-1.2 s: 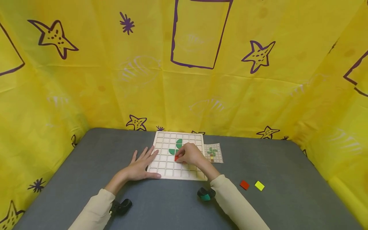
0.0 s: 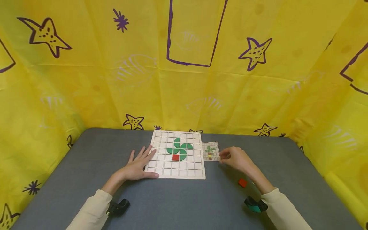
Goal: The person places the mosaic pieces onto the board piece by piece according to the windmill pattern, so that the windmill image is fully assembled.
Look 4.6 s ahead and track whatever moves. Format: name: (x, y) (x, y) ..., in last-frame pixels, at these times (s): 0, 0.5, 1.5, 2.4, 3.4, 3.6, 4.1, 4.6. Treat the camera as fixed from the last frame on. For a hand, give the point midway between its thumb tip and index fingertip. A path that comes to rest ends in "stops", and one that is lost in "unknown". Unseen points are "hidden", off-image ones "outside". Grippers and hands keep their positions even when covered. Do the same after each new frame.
yellow square tile: (257, 183) (257, 183) (256, 178) (240, 168) (208, 159) (202, 159) (188, 162) (176, 163)
right hand: (218, 161) (236, 169) (254, 181) (239, 168) (206, 160) (201, 160) (186, 162) (175, 164)

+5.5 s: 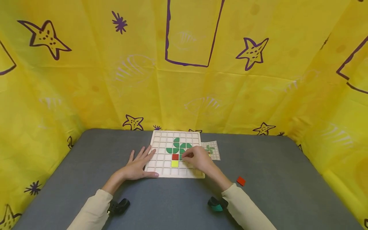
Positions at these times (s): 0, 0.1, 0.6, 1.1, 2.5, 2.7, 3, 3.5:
red square tile: (241, 181) (241, 181) (241, 181) (241, 181) (231, 171) (224, 171) (216, 164) (203, 163)
right hand: (179, 160) (183, 160) (211, 162) (234, 175) (229, 173) (223, 170) (215, 166) (202, 164)

